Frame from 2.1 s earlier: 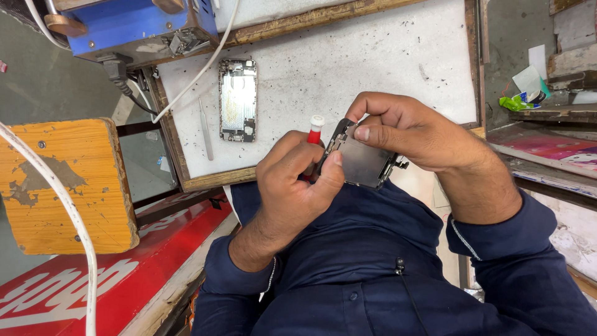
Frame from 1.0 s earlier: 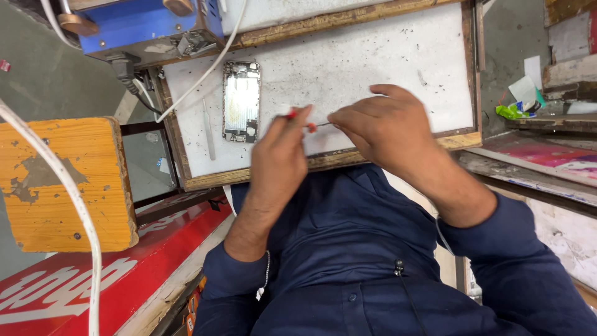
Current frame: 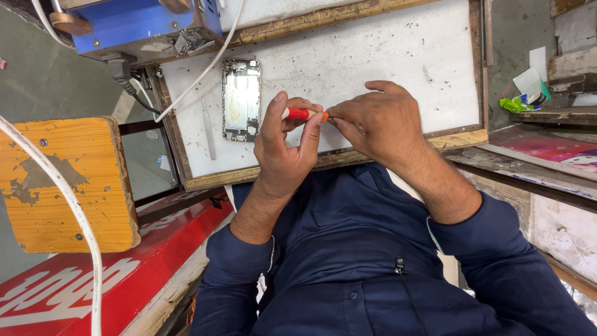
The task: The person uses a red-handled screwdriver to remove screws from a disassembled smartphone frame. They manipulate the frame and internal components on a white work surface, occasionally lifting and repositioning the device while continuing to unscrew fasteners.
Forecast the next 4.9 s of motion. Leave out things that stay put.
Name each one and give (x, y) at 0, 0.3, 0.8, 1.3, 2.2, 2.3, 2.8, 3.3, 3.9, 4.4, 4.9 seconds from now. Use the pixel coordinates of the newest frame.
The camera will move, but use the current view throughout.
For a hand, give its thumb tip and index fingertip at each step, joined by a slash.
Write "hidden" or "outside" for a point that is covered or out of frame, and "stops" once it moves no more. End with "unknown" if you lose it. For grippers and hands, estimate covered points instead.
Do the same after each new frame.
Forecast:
red-handled screwdriver: (306, 115) (307, 114) (308, 115) (316, 114) (331, 112) (333, 112) (330, 111) (257, 111) (273, 104) (284, 115) (301, 108)
phone screen assembly with metal backplate: (331, 118) (331, 117) hidden hidden hidden hidden hidden (359, 114) (351, 120) (348, 120) (340, 121)
left hand: (320, 113)/(283, 91) (319, 113)/(285, 90) (324, 116)/(293, 93) (335, 116)/(324, 95) (343, 121)/(347, 93) (340, 112)/(347, 88) (333, 116)/(335, 90) (269, 113)/(226, 93) (282, 105)/(248, 86) (299, 114)/(248, 88) (321, 104)/(270, 80)
right hand: (330, 120)/(334, 115) (330, 121)/(335, 113) (330, 120)/(333, 114) (333, 120)/(338, 116) (335, 117)/(343, 112) (335, 120)/(343, 116) (334, 117)/(342, 114) (385, 113)/(383, 100) (369, 121)/(366, 111) (357, 122)/(357, 111) (342, 125)/(345, 114)

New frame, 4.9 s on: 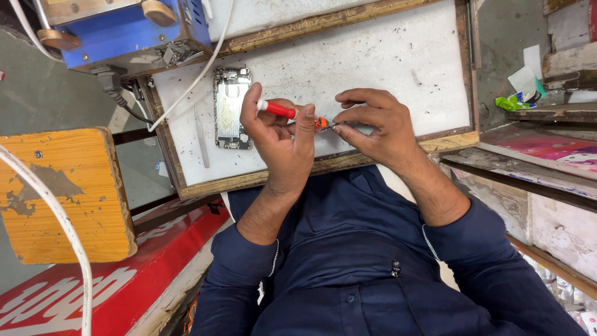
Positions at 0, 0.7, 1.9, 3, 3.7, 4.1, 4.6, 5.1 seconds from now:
red-handled screwdriver: (292, 114) (294, 116) (294, 114) (294, 114) (296, 116) (306, 115) (320, 114) (315, 112)
phone screen assembly with metal backplate: (332, 125) (334, 124) (334, 123) (334, 123) (335, 123) (354, 123) (352, 120) (344, 118)
left hand: (311, 110)/(260, 87) (314, 112)/(263, 92) (313, 109)/(263, 89) (314, 108)/(265, 88) (319, 110)/(271, 91) (353, 130)/(346, 114) (347, 122)/(321, 92) (342, 127)/(335, 99)

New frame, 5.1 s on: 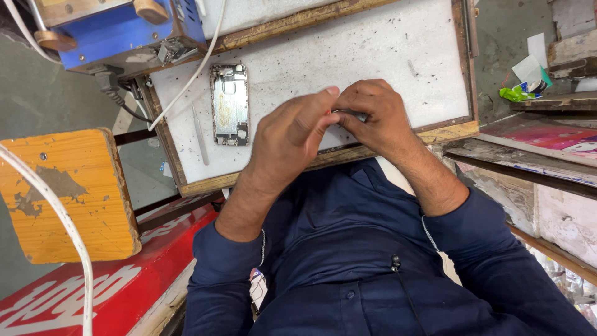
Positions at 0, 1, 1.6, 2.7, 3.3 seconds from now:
phone screen assembly with metal backplate: (343, 112) (338, 112) (342, 110) (354, 112) (356, 109)
left hand: (339, 120)/(330, 92) (319, 108)/(285, 74) (329, 112)/(291, 77) (338, 120)/(344, 95) (344, 121)/(348, 96)

